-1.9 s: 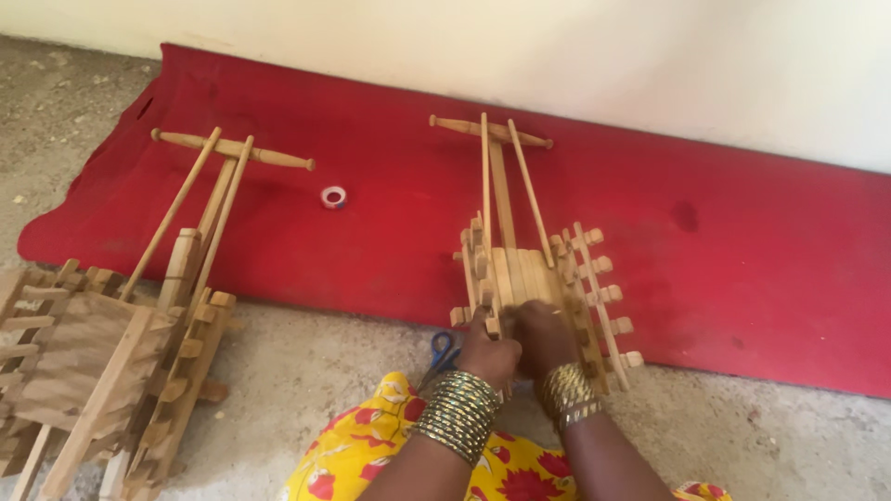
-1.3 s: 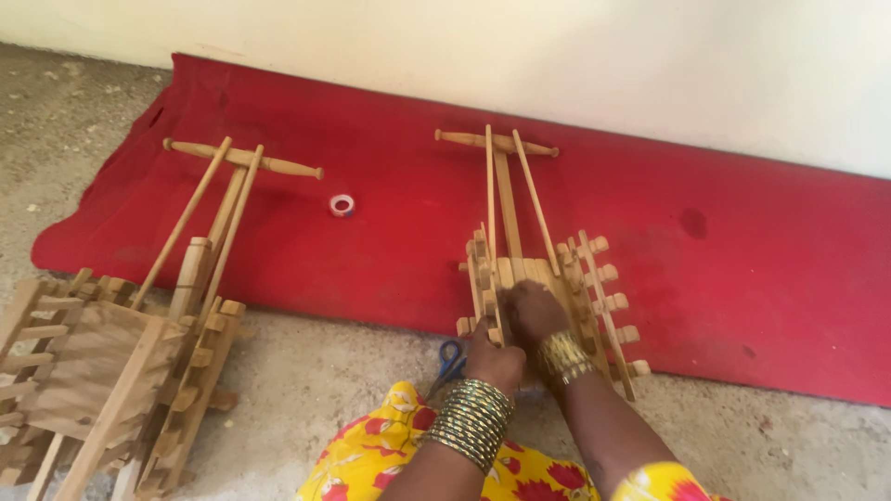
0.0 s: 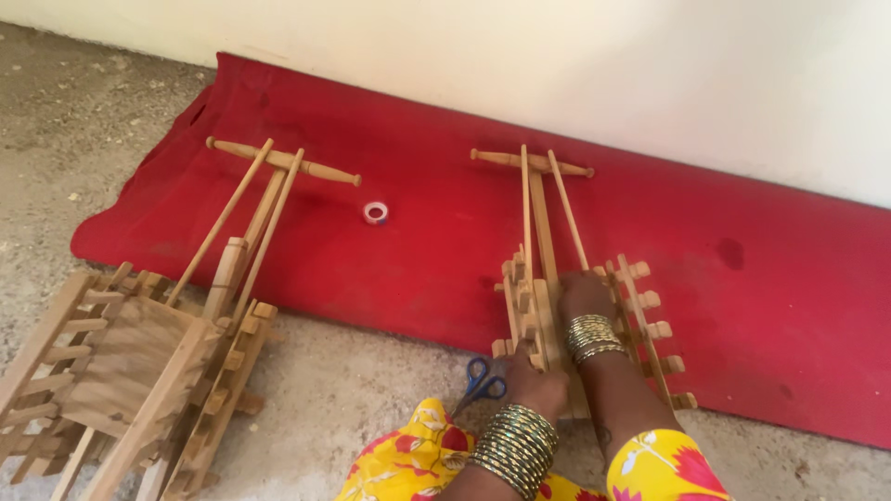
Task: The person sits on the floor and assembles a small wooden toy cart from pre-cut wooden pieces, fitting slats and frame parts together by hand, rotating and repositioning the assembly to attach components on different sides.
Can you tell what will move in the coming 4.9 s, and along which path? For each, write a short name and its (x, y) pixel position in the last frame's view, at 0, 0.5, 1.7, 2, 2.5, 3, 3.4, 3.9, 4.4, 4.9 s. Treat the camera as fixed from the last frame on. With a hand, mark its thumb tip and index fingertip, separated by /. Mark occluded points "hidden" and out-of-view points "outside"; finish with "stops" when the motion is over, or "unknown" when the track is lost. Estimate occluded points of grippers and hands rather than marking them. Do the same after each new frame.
wooden toy cart with slatted bed: (564, 294) (564, 294) (555, 291) (554, 291) (554, 289) (550, 288) stops
left hand: (559, 371)/(534, 333) (556, 375)/(529, 337) (537, 374)/(521, 335) (535, 377)/(517, 339) (536, 361)/(517, 326) (531, 358)/(510, 321) (527, 359)/(509, 322) (521, 356)/(494, 329) (483, 318)/(499, 328) (484, 319)/(502, 327)
right hand: (564, 277)/(558, 277) (572, 281)/(568, 282) (568, 352)/(558, 341) (574, 279)/(572, 282) (580, 375)/(578, 376) (596, 400)/(588, 397) (553, 403)/(540, 398) (532, 388)/(526, 388) (517, 371)/(513, 364) (520, 380)/(513, 371)

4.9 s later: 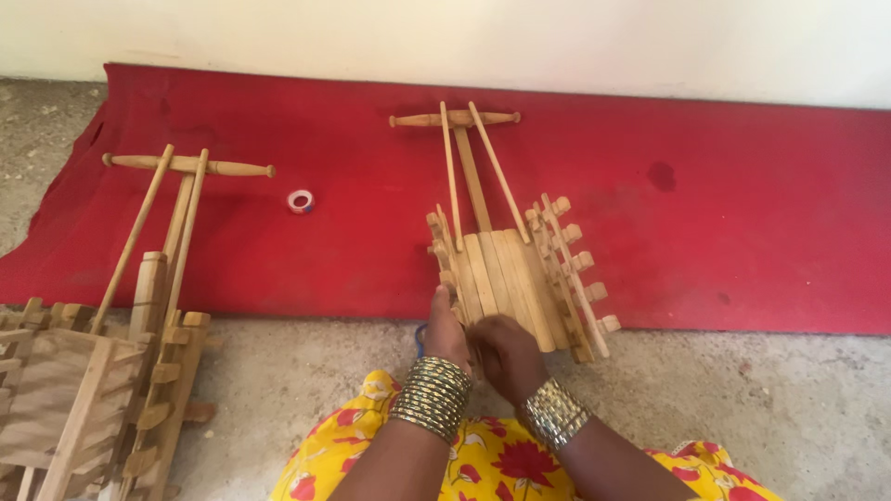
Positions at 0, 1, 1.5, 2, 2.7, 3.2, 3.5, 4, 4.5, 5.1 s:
left hand: (440, 287)/(463, 292) (445, 286)/(464, 289) (450, 285)/(474, 287) (451, 290)/(476, 287) (453, 288)/(479, 290) (438, 287)/(455, 292) (446, 288)/(476, 291) (459, 292)/(475, 291) (467, 289)/(477, 288) (477, 290)/(489, 290)
right hand: (480, 338)/(471, 331) (496, 352)/(488, 348) (492, 347)/(486, 338) (486, 335)/(480, 325) (473, 303)/(470, 297) (465, 297)/(460, 294) (477, 294)/(472, 289) (470, 267)/(462, 264) (460, 233)/(452, 227) (463, 228)/(463, 228)

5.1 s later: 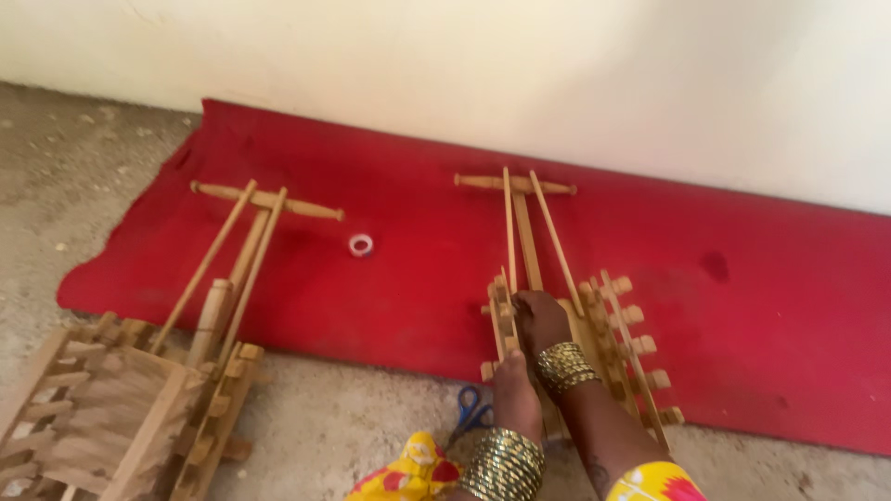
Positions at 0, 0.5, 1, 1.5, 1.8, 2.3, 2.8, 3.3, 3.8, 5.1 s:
left hand: (515, 353)/(525, 353) (515, 343)/(528, 346) (549, 364)/(522, 356) (560, 369)/(539, 353) (556, 369)/(530, 357) (565, 368)/(538, 351) (562, 366)/(538, 353) (566, 369)/(537, 356) (561, 365)/(534, 353) (531, 384)/(501, 336)
right hand: (509, 289)/(508, 289) (600, 357)/(605, 364) (623, 339)/(622, 335) (623, 355)/(626, 355) (609, 322)/(613, 319) (642, 376)/(643, 372) (626, 335)/(628, 331) (615, 367)/(624, 362) (602, 342)/(600, 341) (558, 385)/(544, 380)

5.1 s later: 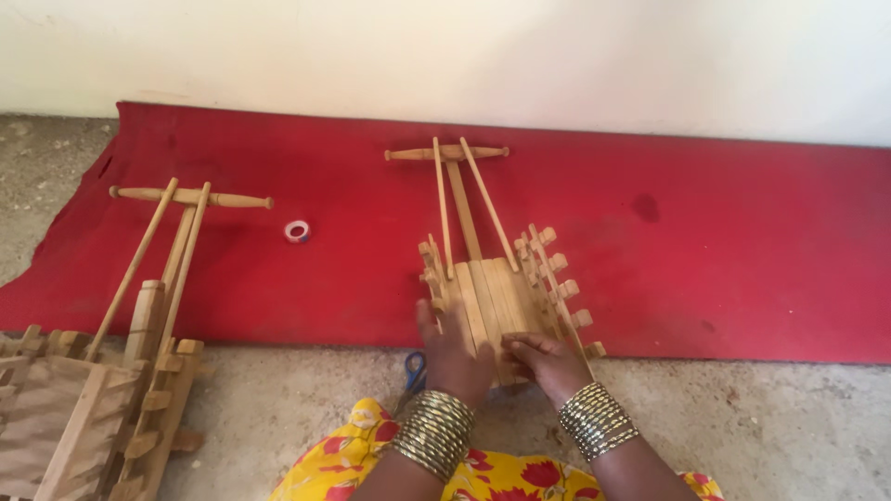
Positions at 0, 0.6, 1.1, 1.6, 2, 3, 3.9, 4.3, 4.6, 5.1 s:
small piece of sandpaper: (508, 342) (501, 340) (501, 339) hidden hidden (509, 289) (496, 282) hidden hidden hidden
left hand: (486, 344)/(454, 303) (494, 341)/(488, 331) (494, 339)/(488, 334) (504, 342)/(483, 313) (486, 329)/(454, 306) (493, 340)/(455, 310) (502, 335)/(462, 315) (498, 326)/(462, 305) stops
right hand: (514, 343)/(502, 340) (502, 346)/(494, 345) (504, 349)/(506, 351) (532, 350)/(530, 350) (513, 376)/(524, 339) (491, 321)/(503, 282) (486, 352)/(475, 306) (475, 304)/(480, 255) (478, 312)/(489, 269) (472, 303)/(481, 261)

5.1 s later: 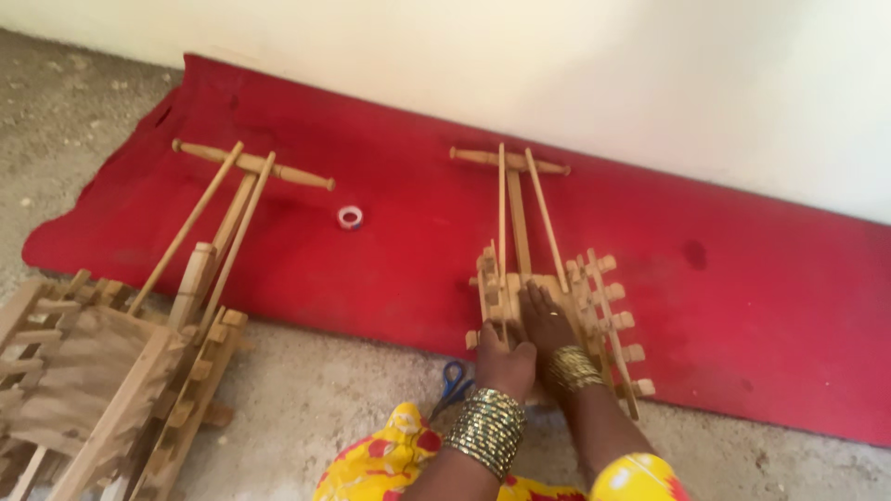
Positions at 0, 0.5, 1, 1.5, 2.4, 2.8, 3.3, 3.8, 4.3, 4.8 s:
wooden toy cart with slatted bed: (535, 288) (538, 288) (530, 288) (520, 287) (516, 287) (519, 286) (523, 286) (526, 285) stops
left hand: (526, 345)/(488, 317) (528, 344)/(490, 320) (466, 318)/(490, 318) (441, 317)/(470, 327) (444, 320)/(469, 332) (447, 318)/(471, 324) (486, 324)/(473, 316) (500, 333)/(476, 306) (510, 337)/(476, 310) (512, 342)/(476, 315)
right hand: (501, 317)/(516, 276) (539, 373)/(524, 349) (497, 341)/(492, 337) (473, 342)/(469, 338) (468, 350)/(464, 350) (474, 352)/(470, 352) (528, 394)/(515, 389) (544, 397)/(535, 391) (526, 396)/(518, 391) (525, 394)/(511, 384)

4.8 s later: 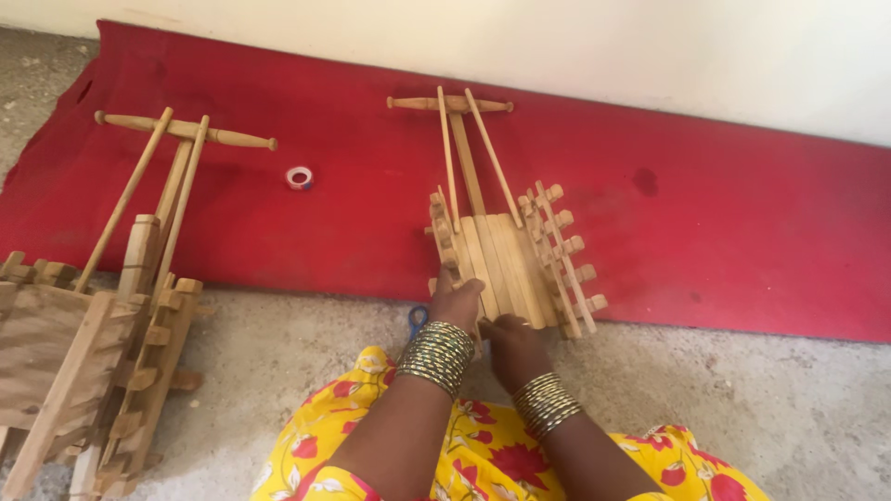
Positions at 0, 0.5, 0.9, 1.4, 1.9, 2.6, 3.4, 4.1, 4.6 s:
left hand: (479, 287)/(444, 267) (479, 285)/(449, 262) (482, 286)/(452, 263) (485, 288)/(454, 266) (490, 288)/(457, 264) (488, 296)/(456, 271) (491, 305)/(460, 274) (482, 301)/(457, 272) (474, 304)/(451, 270)
right hand: (497, 334)/(483, 328) (487, 335)/(480, 324) (515, 303)/(515, 301) (517, 310)/(509, 301) (489, 285)/(497, 250) (465, 241)/(476, 215) (475, 253)/(484, 222) (475, 310)/(463, 268) (474, 303)/(460, 269)

